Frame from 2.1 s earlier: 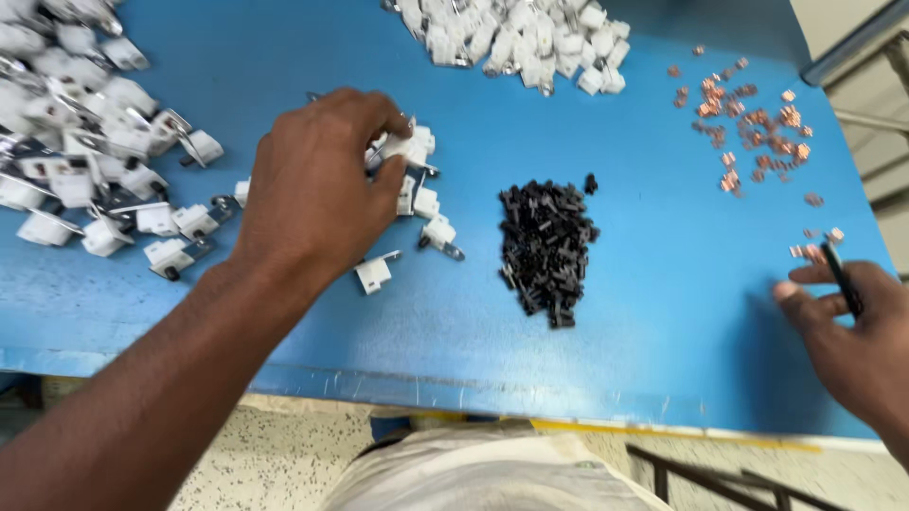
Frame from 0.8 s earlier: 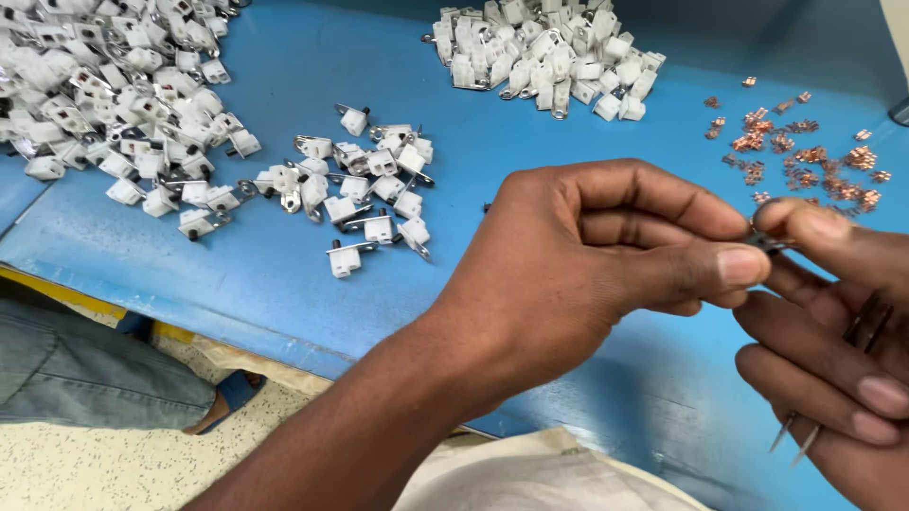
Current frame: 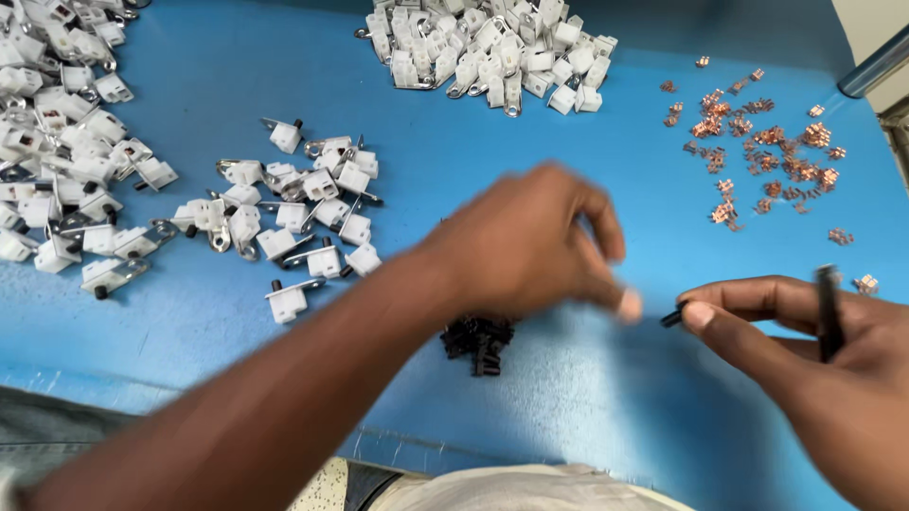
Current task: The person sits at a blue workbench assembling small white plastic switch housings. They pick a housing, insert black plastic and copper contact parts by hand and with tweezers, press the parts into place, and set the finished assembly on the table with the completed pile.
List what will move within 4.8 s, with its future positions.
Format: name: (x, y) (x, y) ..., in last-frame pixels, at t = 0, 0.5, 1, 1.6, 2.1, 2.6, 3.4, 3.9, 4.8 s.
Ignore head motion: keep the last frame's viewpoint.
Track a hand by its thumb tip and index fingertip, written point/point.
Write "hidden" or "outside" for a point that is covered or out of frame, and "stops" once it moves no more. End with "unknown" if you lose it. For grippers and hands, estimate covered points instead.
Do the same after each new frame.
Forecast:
black tweezers: (828, 315) (748, 336) (889, 269) (835, 227) (808, 210) (761, 219) (685, 233) (680, 236) (701, 301)
white switch housing: (587, 99) (604, 108) (657, 262) (667, 259) (683, 253) (524, 240) (305, 198) stops
black plastic plunger: (675, 317) (668, 314) (686, 250) (685, 258) hidden hidden hidden hidden hidden
copper contact: hidden hidden hidden hidden hidden hidden (586, 267) (614, 250) (605, 256)
left hand: (615, 308)/(589, 261) (595, 124)/(600, 93) (683, 300)/(657, 250) (683, 294)/(670, 256) (698, 295)/(679, 260) (553, 263)/(541, 219) (534, 359)/(527, 335) (527, 359)/(525, 326) (585, 302)/(583, 259)
right hand: (704, 323)/(717, 319) (684, 340)/(692, 332) (714, 251)/(716, 224) (848, 216)/(849, 172) (831, 162)/(811, 161) (794, 191)/(787, 198) (629, 264)/(630, 233) (640, 270)/(647, 247) (635, 307)/(642, 297)

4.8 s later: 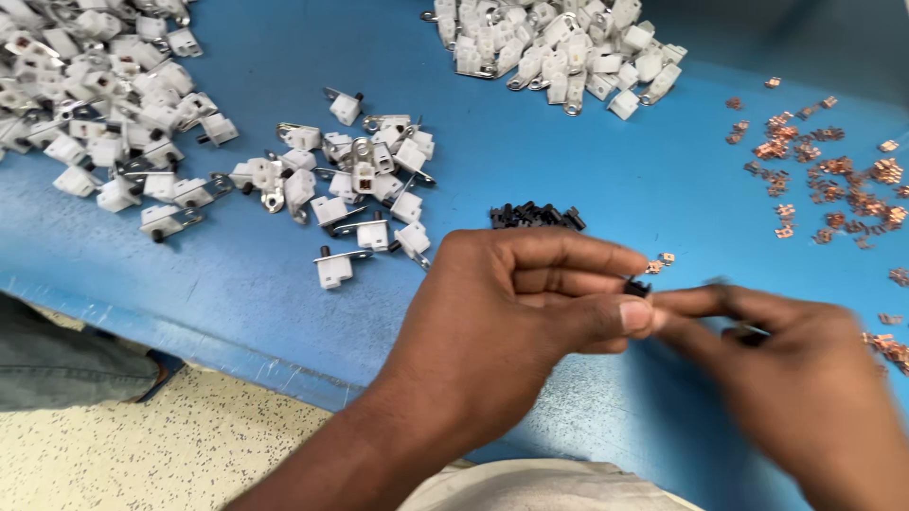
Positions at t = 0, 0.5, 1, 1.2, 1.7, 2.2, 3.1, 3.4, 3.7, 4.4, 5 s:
black tweezers: (741, 326) (806, 307) (775, 357) (802, 350) (778, 343) (814, 317) (872, 275) (859, 230) (863, 230) outside (820, 294)
white switch housing: (623, 104) (623, 104) (623, 104) (623, 104) (626, 113) (709, 245) (721, 255) (740, 254) (757, 253) (586, 203) (365, 153)
black plastic plunger: (636, 288) (659, 333) (658, 358) (705, 344) (730, 295) (762, 231) (731, 254) hidden hidden hidden hidden
left hand: (642, 307)/(639, 265) (653, 343)/(670, 271) (636, 375)/(623, 322) (634, 185)/(652, 162) (601, 119)/(612, 99) (711, 280)/(688, 248) (723, 299)/(695, 258) (742, 299)/(708, 262) (752, 296)/(723, 260) (593, 238)/(578, 191) (473, 237)/(469, 209)
right hand: (671, 324)/(677, 315) (706, 322)/(703, 325) (692, 357)/(697, 349) (725, 340)/(746, 335) (712, 354)/(732, 349) (805, 240)/(797, 232) (831, 256)/(814, 219) outside/(877, 186) outside/(884, 183) (835, 240)/(816, 227) (760, 312)/(762, 293)

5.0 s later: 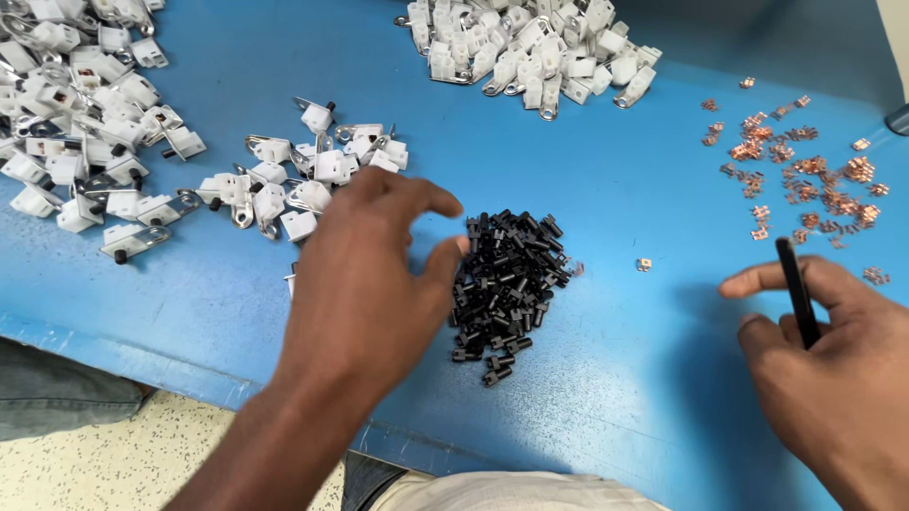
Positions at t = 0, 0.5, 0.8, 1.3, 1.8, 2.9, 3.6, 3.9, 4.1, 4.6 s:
black tweezers: (798, 294) (728, 276) (720, 268) (729, 289) (605, 239) (689, 233) (759, 274) (737, 322) (675, 365) (707, 355)
white switch housing: hidden hidden hidden hidden hidden hidden hidden hidden (599, 79) (637, 93)
black plastic plunger: hidden hidden hidden hidden hidden (647, 274) (632, 289) (637, 334) (615, 358) (631, 344)
left hand: (450, 248)/(446, 219) (512, 302)/(509, 277) (555, 314)/(555, 283) (569, 286)/(554, 268) (557, 309)/(547, 285) (636, 290)/(644, 264) (630, 306)/(612, 279) (589, 261)/(583, 250) (559, 86)/(608, 55) (653, 124)/(626, 94)
right hand: (741, 313)/(742, 293) (680, 313)/(690, 293) (665, 290)/(683, 272) (675, 312)/(690, 296) (568, 271)/(586, 251) (653, 263)/(662, 249) (682, 296)/(676, 286) (636, 354)/(644, 337) (623, 382)/(629, 370) (633, 351)/(634, 330)

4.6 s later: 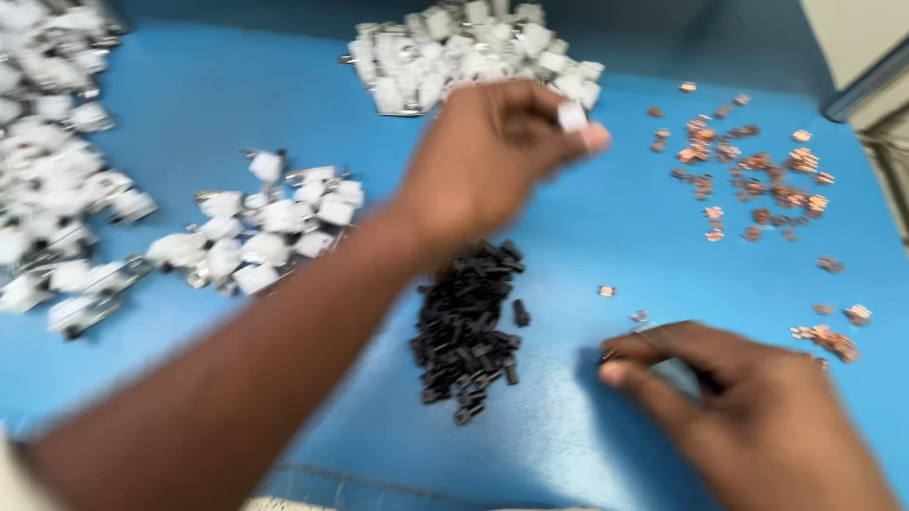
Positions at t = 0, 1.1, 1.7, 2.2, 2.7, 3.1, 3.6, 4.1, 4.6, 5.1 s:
black tweezers: (679, 361) (742, 345) (722, 274) (714, 243) (653, 277) (711, 299) (814, 260) (780, 284) (680, 306) (643, 330)
white switch housing: (571, 116) (600, 332) (608, 349) (360, 215) (252, 213) stops
white switch housing: (579, 102) (579, 102) (579, 102) (579, 102) (579, 102) (579, 102) (579, 102) (579, 102) (579, 102) (594, 152)
black plastic plunger: (520, 312) (520, 312) (520, 312) (520, 312) (520, 312) (548, 297) (611, 296) (615, 315) (591, 303) (637, 268)
copper contact: (606, 291) (606, 291) (606, 291) (606, 291) (613, 301) (619, 309) (638, 268) hidden hidden hidden
left hand: (595, 141)/(569, 112) (643, 373)/(607, 322) (659, 394)/(625, 336) (378, 233)/(375, 194) (460, 276)/(486, 250) (538, 301)/(545, 299) (612, 309)/(605, 276) (597, 336)/(590, 286) (529, 224)/(528, 192) (576, 84)/(584, 70)
right hand: (608, 364)/(607, 341) (705, 298)/(688, 304) (761, 177)/(727, 200) (657, 277)/(692, 280) (614, 314)/(620, 297) (624, 324)/(642, 300) (660, 291)/(660, 256) (663, 331)/(664, 289) (600, 321)/(606, 280) (595, 339)/(600, 319)

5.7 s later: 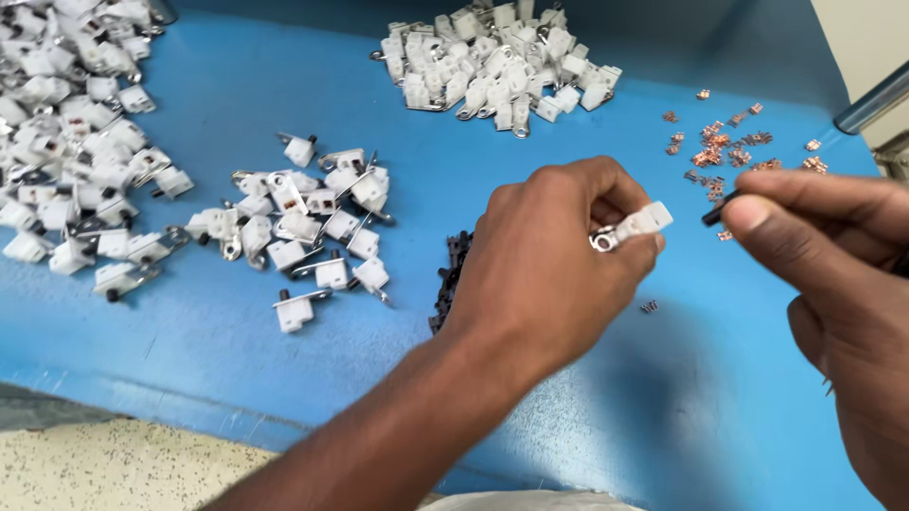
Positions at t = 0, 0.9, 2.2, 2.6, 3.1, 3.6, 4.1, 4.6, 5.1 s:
black tweezers: (703, 287) (804, 211) (769, 229) (753, 248) (787, 214) (723, 237) (704, 281) (702, 306) (763, 269)
white switch housing: (636, 224) (612, 285) (622, 291) (624, 285) (650, 270) (623, 284) (322, 193) (339, 181) (339, 181)
black plastic plunger: (719, 212) (639, 268) hidden hidden hidden hidden hidden hidden hidden
left hand: (649, 246)/(635, 230) (637, 304)/(618, 276) (648, 316)/(634, 303) (650, 319)/(631, 298) (677, 304)/(655, 284) (642, 316)/(623, 300) (328, 211)/(323, 178) (529, 336)/(524, 329) (596, 289)/(592, 290)
right hand: (740, 209)/(744, 195) (879, 149)/(798, 154) (897, 182)/(762, 216) (880, 225)/(751, 246) (882, 183)/(775, 215) (799, 175)/(736, 205) (663, 301)/(695, 315) (665, 332)/(683, 329) (689, 288)/(674, 280)

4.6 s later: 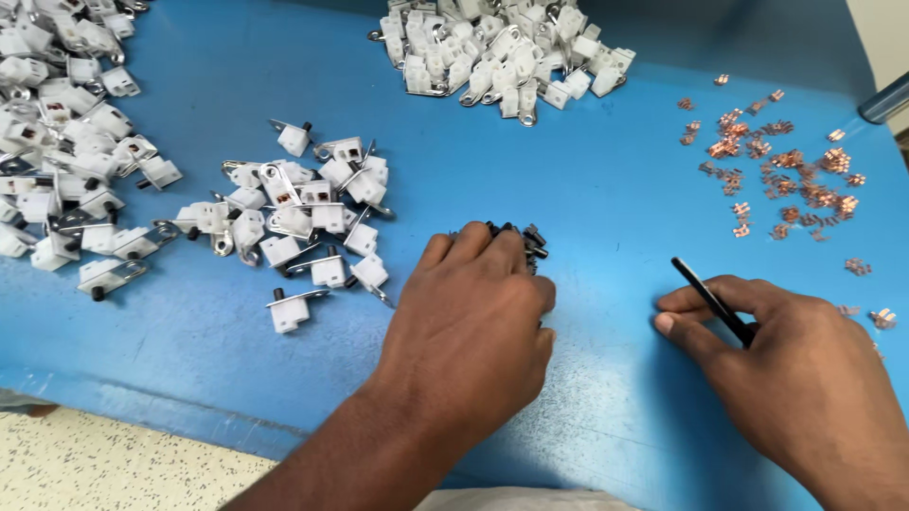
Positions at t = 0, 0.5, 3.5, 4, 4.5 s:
black tweezers: (713, 302) (782, 268) hidden hidden hidden
left hand: (534, 335)/(528, 327) (609, 291)/(603, 290) (569, 378)/(571, 364) (559, 371)/(568, 360) (539, 360)/(545, 336)
right hand: (673, 330)/(692, 325) (702, 287)/(686, 276) unknown

